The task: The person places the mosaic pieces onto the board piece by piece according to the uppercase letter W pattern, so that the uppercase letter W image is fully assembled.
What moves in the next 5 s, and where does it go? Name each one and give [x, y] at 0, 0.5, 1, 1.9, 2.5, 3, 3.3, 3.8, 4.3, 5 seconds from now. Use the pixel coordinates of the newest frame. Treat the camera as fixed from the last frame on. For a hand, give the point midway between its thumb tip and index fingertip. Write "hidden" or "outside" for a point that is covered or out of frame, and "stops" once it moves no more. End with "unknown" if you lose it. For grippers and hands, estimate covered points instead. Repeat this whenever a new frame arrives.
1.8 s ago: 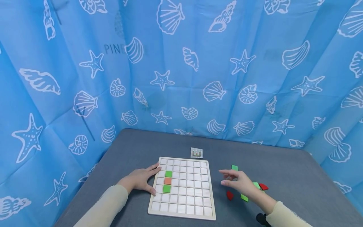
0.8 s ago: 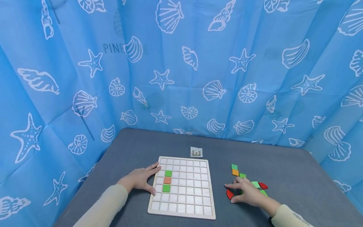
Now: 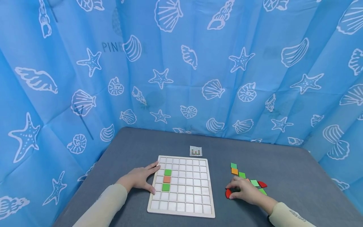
red quarter-circle tile: [228, 194] [226, 190] [222, 176] [209, 171] [192, 175] [184, 181] [179, 187] [174, 191] [168, 194] [166, 196]
right hand: [230, 194] [231, 189] [226, 175] [214, 168] [197, 173] [188, 180] [183, 185] [179, 191] [172, 192] [169, 194]

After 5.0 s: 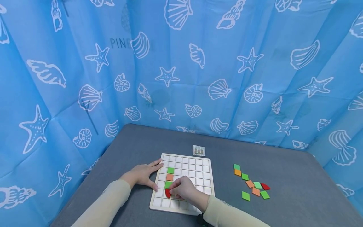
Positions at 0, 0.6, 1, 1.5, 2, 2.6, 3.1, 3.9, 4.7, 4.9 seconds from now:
right hand: [172, 192] [172, 194] [172, 194] [169, 194] [170, 194] [194, 182] [220, 169] [247, 185] [248, 196] [248, 197]

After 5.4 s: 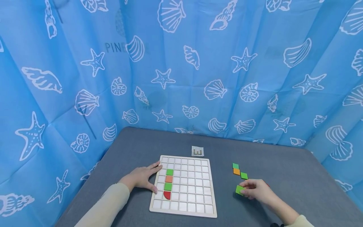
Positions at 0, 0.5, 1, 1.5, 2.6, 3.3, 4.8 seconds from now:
lime green square tile: [240, 190] [230, 180] [223, 176] [215, 177] [195, 191] [185, 195] [176, 196]
right hand: [243, 190] [233, 179] [225, 176] [217, 176] [199, 190] [190, 193] [179, 195]

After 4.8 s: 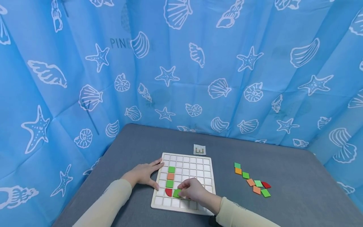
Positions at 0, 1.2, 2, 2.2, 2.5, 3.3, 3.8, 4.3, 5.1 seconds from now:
bright orange square tile: [238, 171] [238, 171] [238, 171] [238, 171] [238, 171] [238, 171] [238, 171] [239, 172] [236, 162]
right hand: [181, 193] [191, 188] [220, 174] [226, 172] [236, 169] [244, 173] [242, 172] [242, 174] [240, 164]

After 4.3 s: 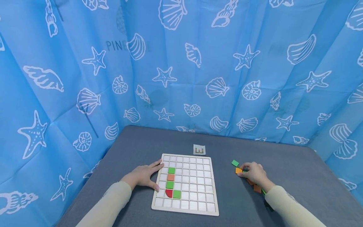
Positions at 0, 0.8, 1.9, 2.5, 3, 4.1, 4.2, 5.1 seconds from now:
bright orange square tile: [239, 171] [236, 161] [209, 168] [197, 171] [191, 177] [185, 179] stops
right hand: [242, 173] [240, 163] [214, 166] [203, 171] [197, 175] [190, 178] [189, 177] [193, 177]

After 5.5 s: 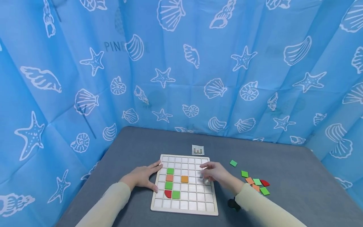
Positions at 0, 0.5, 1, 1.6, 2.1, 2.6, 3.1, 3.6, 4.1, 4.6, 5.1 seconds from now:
mint green square tile: [234, 163] [234, 163] [234, 163] [233, 163] [233, 163] [236, 164] [234, 163] [231, 161] [221, 167] [215, 171] [207, 176]
right hand: [204, 170] [224, 159] [235, 160] [237, 163] [237, 164] [240, 164] [240, 163] [234, 160] [226, 167] [219, 172] [212, 176]

